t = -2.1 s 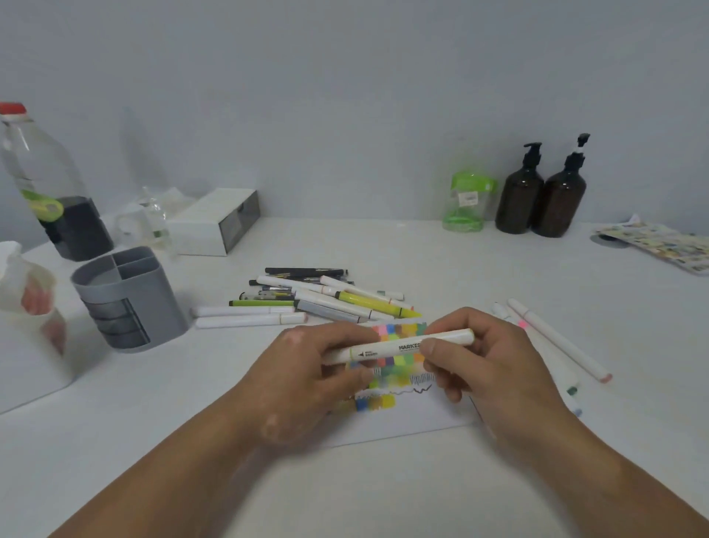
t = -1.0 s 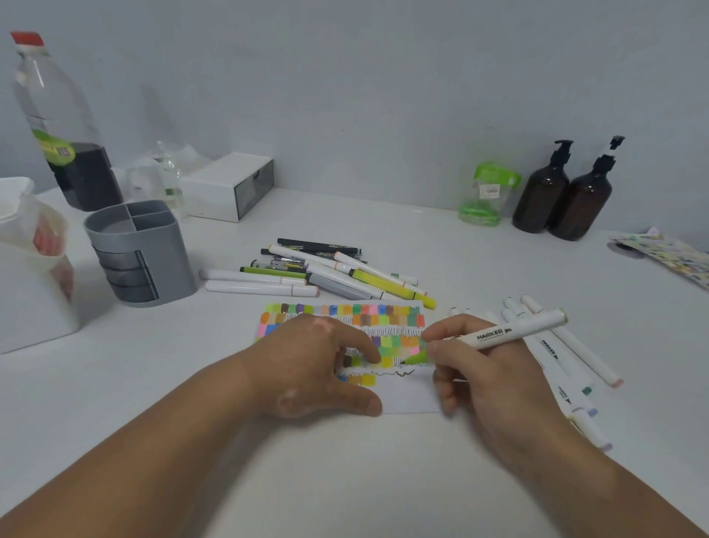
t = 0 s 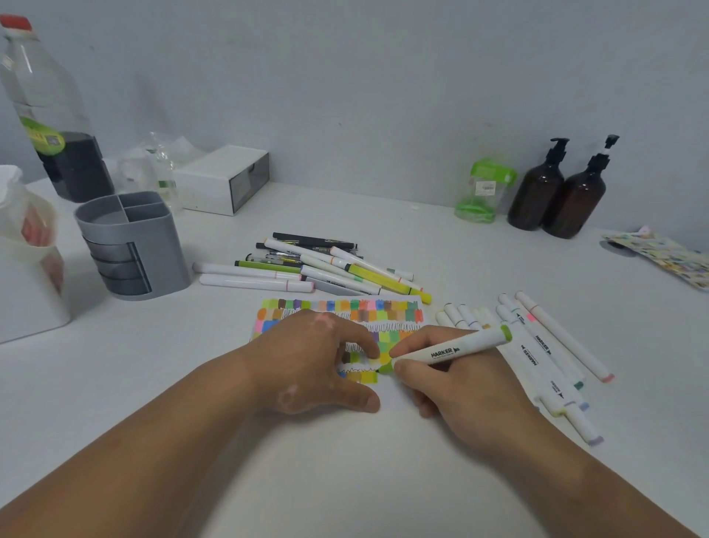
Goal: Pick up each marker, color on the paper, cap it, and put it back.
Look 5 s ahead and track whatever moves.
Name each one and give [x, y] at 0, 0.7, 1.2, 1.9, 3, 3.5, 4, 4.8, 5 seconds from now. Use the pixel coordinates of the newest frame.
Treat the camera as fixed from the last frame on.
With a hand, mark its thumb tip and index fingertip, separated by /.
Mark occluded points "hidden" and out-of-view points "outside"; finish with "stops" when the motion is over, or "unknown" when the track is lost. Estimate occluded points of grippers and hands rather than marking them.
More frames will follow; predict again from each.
white marker with lime green tip: [446, 351] [452, 348] [463, 341] [515, 303] [433, 376] [472, 378] [490, 408] stops
gray marker with black end: [335, 288] [335, 288] [335, 288] [335, 288] [335, 288] [335, 288] [362, 301] [391, 318] [404, 327]
paper with colorful swatches: [349, 355] [349, 355] [350, 355] [361, 370] stops
left hand: [387, 401]/[382, 349] [386, 401]/[382, 349] [384, 404]/[377, 347] [373, 327]/[377, 322] [372, 330]/[394, 312] [371, 343]/[364, 343] [358, 289]/[371, 289] [379, 316]/[371, 306] [384, 330]/[402, 327]
right hand: [398, 367]/[393, 362] [405, 369]/[400, 367] [416, 358]/[408, 355] [466, 312]/[459, 310] [404, 365]/[408, 352] [434, 347]/[445, 335] [440, 345]/[448, 343] [428, 327]/[435, 327] [430, 319]/[433, 325]

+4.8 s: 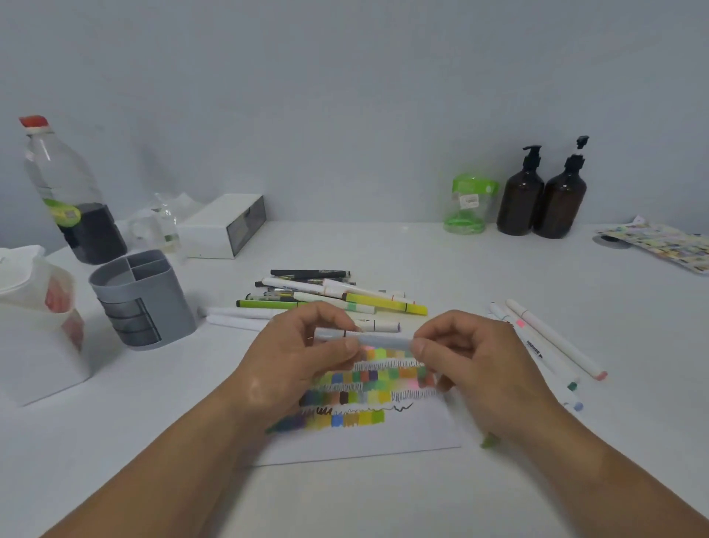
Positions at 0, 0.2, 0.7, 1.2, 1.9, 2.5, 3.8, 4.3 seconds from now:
gray marker with black end: [377, 341] [389, 347] [421, 349] [430, 363] [415, 383] [416, 379] [421, 377] [460, 340]
paper with colorful swatches: [349, 402] [349, 402] [349, 402] [333, 392] [326, 392] stops
left hand: [361, 341]/[354, 332] [370, 353]/[387, 348] [401, 361]/[393, 370] [383, 439]/[380, 368] [377, 434]/[381, 366] [377, 433]/[380, 366] [377, 437]/[381, 367] [363, 398]/[364, 337]
right hand: [410, 345]/[414, 346] [410, 338]/[412, 344] [391, 356]/[397, 358] [389, 383]/[389, 382] [378, 402]/[372, 398] [381, 394]/[376, 392] [388, 391]/[383, 393] [418, 349]/[420, 356]

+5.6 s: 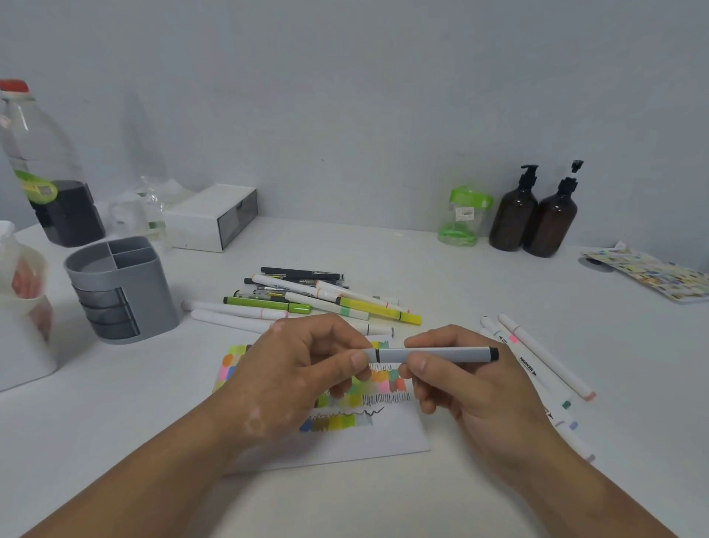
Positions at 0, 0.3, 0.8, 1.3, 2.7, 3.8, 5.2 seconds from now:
gray marker with black end: [421, 355] [421, 359] [383, 384] [421, 371] [443, 402] stops
white marker with purple tip: [354, 326] [354, 326] [354, 326] [354, 326] [385, 347] [450, 369] [426, 381]
paper with colorful swatches: [327, 405] [327, 405] [327, 405] [327, 405] [327, 405] [299, 402] [287, 403]
left hand: [366, 355]/[371, 357] [368, 363]/[372, 362] [352, 357]/[361, 351] [334, 344]/[338, 348] [346, 367]/[347, 337] [381, 439]/[375, 386] [369, 445]/[365, 379]
right hand: [399, 366]/[401, 350] [413, 367]/[401, 355] [385, 393]/[389, 384] [422, 376]/[432, 377] [421, 355]/[420, 342] [401, 383]/[381, 381] [370, 404]/[372, 402]

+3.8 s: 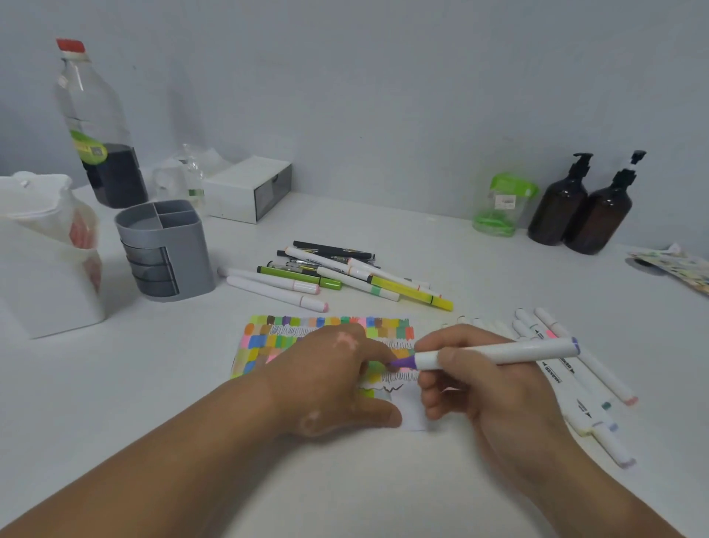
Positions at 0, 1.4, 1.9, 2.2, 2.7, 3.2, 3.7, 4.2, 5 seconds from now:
white marker with purple tip: [487, 355] [457, 366] [460, 366] [462, 364] [485, 354] [522, 329] [508, 333] [475, 341] [423, 343]
left hand: [409, 417]/[404, 365] [397, 421]/[395, 357] [398, 423]/[396, 357] [397, 423]/[395, 357] [395, 415]/[392, 344] [362, 318]/[368, 296] [391, 342]/[401, 334] [399, 345]/[414, 338] [361, 314]/[380, 308]
right hand: [439, 362]/[416, 359] [400, 382]/[403, 379] [404, 384]/[403, 380] [404, 379]/[407, 380] [420, 360]/[427, 367] [473, 329]/[468, 324] [467, 338]/[459, 331] [440, 346]/[440, 336] [476, 337]/[415, 328]

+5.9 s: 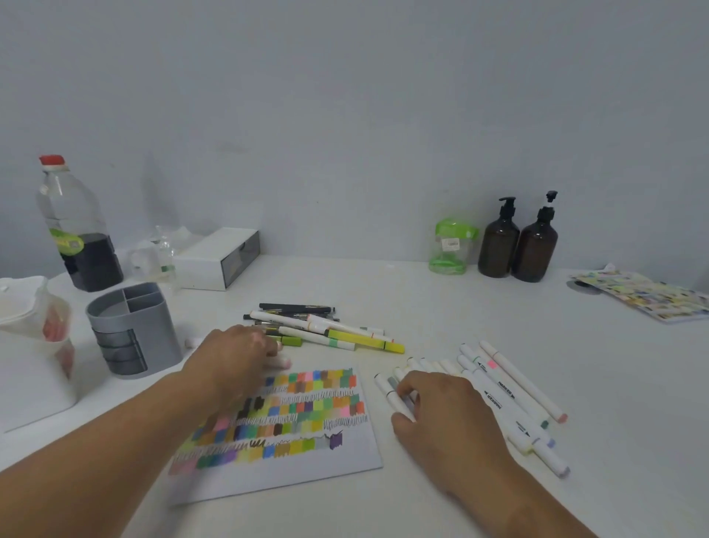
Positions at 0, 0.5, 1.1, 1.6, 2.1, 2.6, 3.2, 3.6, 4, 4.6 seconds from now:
white marker with purple tip: [403, 408] [406, 418] [409, 429] stops
white marker with pink tip: [266, 361] [321, 347] [330, 379] [371, 376] [349, 407] [350, 412] [354, 410] [353, 410] [401, 370] [391, 368]
paper with colorful swatches: [282, 430] [282, 430] [282, 430] [271, 427] [259, 433] [259, 434] [260, 435] stops
left hand: [278, 364]/[281, 349] [314, 317]/[317, 310] [335, 390]/[346, 406] [355, 451]/[350, 394] [342, 467]/[346, 412] [341, 473]/[346, 412] [340, 474]/[345, 413] [338, 476]/[343, 417] [296, 378]/[316, 369] [329, 393]/[344, 395]
right hand: [394, 407]/[393, 390] [356, 404]/[361, 366] [370, 392]/[380, 372] [384, 369]/[392, 387] [342, 429]/[340, 422] [338, 438]/[336, 431] [338, 436]/[340, 428] [345, 442]/[346, 434] [412, 359]/[395, 376] [384, 378]/[384, 376]

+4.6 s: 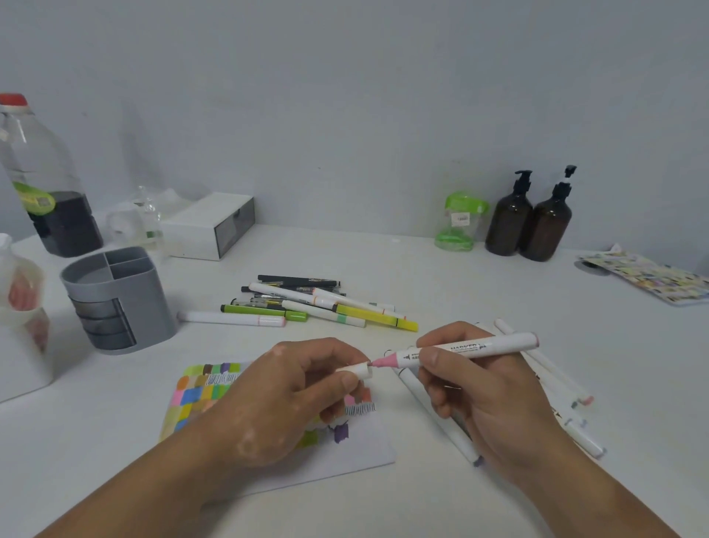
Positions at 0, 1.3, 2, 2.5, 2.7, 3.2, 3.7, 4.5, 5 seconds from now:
white marker with pink tip: [460, 349] outside outside hidden hidden hidden hidden hidden hidden
white marker with pale pink band: [233, 318] [233, 318] [233, 318] [233, 318] [233, 318] [233, 318] [259, 321] [280, 278] [351, 336]
left hand: [349, 373]/[366, 376] outside outside outside outside outside [234, 312]/[252, 308] [288, 263]/[288, 266] [327, 341]/[332, 314]
right hand: [418, 358]/[413, 356] outside outside outside outside unknown

